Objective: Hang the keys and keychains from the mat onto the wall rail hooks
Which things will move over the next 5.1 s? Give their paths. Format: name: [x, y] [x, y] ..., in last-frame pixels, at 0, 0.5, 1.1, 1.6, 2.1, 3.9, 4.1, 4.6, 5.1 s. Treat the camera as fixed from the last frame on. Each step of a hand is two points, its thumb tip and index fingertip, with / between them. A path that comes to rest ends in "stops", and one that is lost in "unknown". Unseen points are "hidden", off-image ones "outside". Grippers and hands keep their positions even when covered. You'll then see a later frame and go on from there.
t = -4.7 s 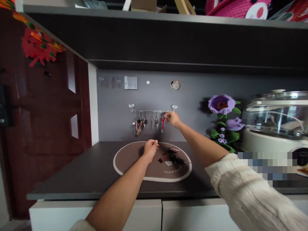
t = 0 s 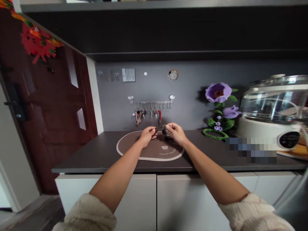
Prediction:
black keys with brown strap: [165, 131] [166, 129] [167, 113] [165, 113] [165, 115] stops
key ring with black fob: [169, 137] [169, 137] [169, 137] [169, 137] [169, 137] [168, 137] [167, 137] [161, 136] [160, 130]
left hand: [157, 129]/[156, 129] [162, 135]/[162, 134] [157, 132]/[157, 135] [157, 132]/[158, 135] [157, 132]/[157, 135] [165, 136]/[163, 138] [164, 135]/[163, 136] [156, 129]/[157, 130] [157, 124]/[158, 125]
right hand: [167, 126]/[166, 128] [166, 121]/[166, 123] [168, 104]/[167, 106] [166, 105]/[165, 106] [167, 109]/[165, 109] [171, 134]/[170, 135] [172, 134]/[170, 134] [171, 135]/[169, 134] [171, 132]/[169, 129]

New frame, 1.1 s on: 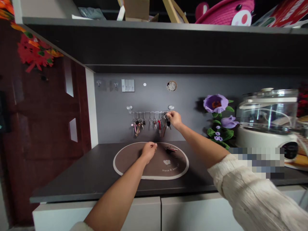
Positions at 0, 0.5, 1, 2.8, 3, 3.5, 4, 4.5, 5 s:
key ring with black fob: [169, 150] [169, 150] [169, 150] [168, 149] [168, 149] [162, 149] [160, 142] [165, 145] [165, 146]
left hand: [157, 144]/[157, 147] [157, 144]/[158, 147] [157, 144]/[157, 148] [166, 148]/[163, 150] [164, 147]/[163, 148] [156, 140]/[157, 141] [157, 136]/[158, 136] [163, 137]/[163, 139] [165, 139]/[164, 140]
right hand: [167, 114]/[167, 116] [165, 115]/[164, 116] [167, 119]/[164, 119] [172, 146]/[170, 146] [173, 146]/[170, 146] [172, 146]/[169, 146] [172, 143]/[169, 141] [169, 140]/[168, 140] [168, 142]/[167, 142]

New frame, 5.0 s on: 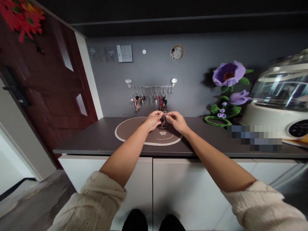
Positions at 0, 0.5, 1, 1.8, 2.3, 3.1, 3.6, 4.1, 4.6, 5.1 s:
key ring with black fob: [163, 119] [168, 115] [172, 99] [170, 98] stops
left hand: [164, 113]/[163, 114] [159, 112]/[160, 113] [157, 115]/[158, 118] [156, 116]/[158, 119] [156, 116]/[157, 119] [157, 119]/[158, 119] [162, 120]/[161, 124] [160, 121]/[160, 123] [161, 115]/[162, 115] [163, 114]/[163, 114]
right hand: [167, 116]/[166, 116] [170, 111]/[171, 112] [175, 96]/[175, 96] [172, 93]/[171, 93] [172, 97]/[171, 97] [173, 105]/[171, 105] [170, 121]/[169, 120] [171, 121]/[169, 121] [170, 118]/[168, 118] [166, 115]/[165, 116]

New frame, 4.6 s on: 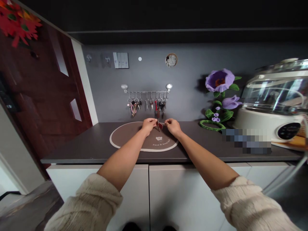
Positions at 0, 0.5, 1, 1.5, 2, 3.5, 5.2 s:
keys with red tag: [159, 125] [160, 124] [160, 124] [166, 121] [170, 108] [168, 104] [168, 104]
left hand: [157, 120]/[158, 120] [159, 119]/[159, 119] [160, 119]/[160, 119] [158, 121]/[158, 123] [156, 124]/[157, 128] [156, 122]/[154, 120] [142, 107]/[129, 100]
right hand: [165, 122]/[164, 123] [161, 120]/[161, 120] [161, 121]/[162, 121] [166, 117]/[167, 119] [172, 104]/[172, 104] [169, 111]/[169, 110] [159, 106]/[174, 99]

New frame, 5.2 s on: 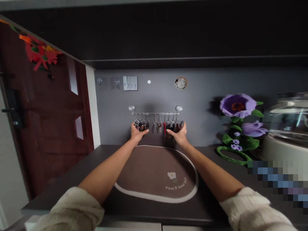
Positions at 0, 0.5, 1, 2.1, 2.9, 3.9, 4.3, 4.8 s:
keys with red strap: [165, 128] [166, 126] [169, 122] [169, 159] [170, 159] [170, 159] hidden hidden
black keys with brown strap: [169, 127] [171, 126] [175, 116] [175, 164] stops
key ring with black fob: [174, 126] [174, 126] [178, 114] hidden hidden hidden hidden hidden
keys with red tag: [178, 127] [177, 125] [180, 113] hidden hidden [179, 155] stops
pink loop keychain: [137, 126] [138, 125] [137, 118] [140, 154] [137, 164] [136, 160] stops
keys with brown leather tag: [142, 127] [142, 126] [141, 121] [142, 164] [136, 175] stops
black-headed keys on ring: [147, 126] [148, 125] [145, 123] [147, 161] [144, 161] stops
silver keys: [159, 127] [159, 127] [159, 127] [159, 127] [159, 119] [155, 173] stops
left hand: [148, 130]/[134, 122] [148, 125]/[137, 122] [148, 119]/[141, 117] [146, 156]/[143, 155] [144, 152]/[138, 157] [155, 147]/[147, 150] [134, 139]/[134, 158] [132, 136]/[132, 155]
right hand: [168, 130]/[184, 122] [168, 127]/[178, 121] [171, 117]/[179, 110] [166, 157]/[169, 149] [160, 120]/[160, 122] [166, 147]/[170, 155] [184, 140]/[185, 162] [179, 137]/[180, 157]

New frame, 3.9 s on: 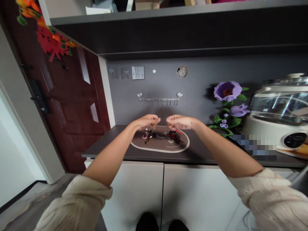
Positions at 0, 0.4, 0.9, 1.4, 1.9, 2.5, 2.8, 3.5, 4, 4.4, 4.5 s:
pink loop keychain: [145, 135] [145, 135] [145, 135] [145, 135] [145, 135] [145, 134] [146, 133] [148, 129] [149, 128] stops
left hand: [161, 119]/[155, 123] [145, 117]/[145, 130] [143, 115]/[144, 128] [143, 120]/[144, 120] [143, 125]/[143, 126] [144, 127]/[145, 128] [144, 126]/[145, 127] [145, 122]/[146, 122] stops
right hand: [168, 119]/[170, 125] [181, 117]/[181, 131] [178, 116]/[177, 129] [154, 122]/[154, 121] [150, 127]/[149, 129] [149, 129]/[149, 131] [149, 127]/[149, 128] [150, 120]/[149, 122] stops

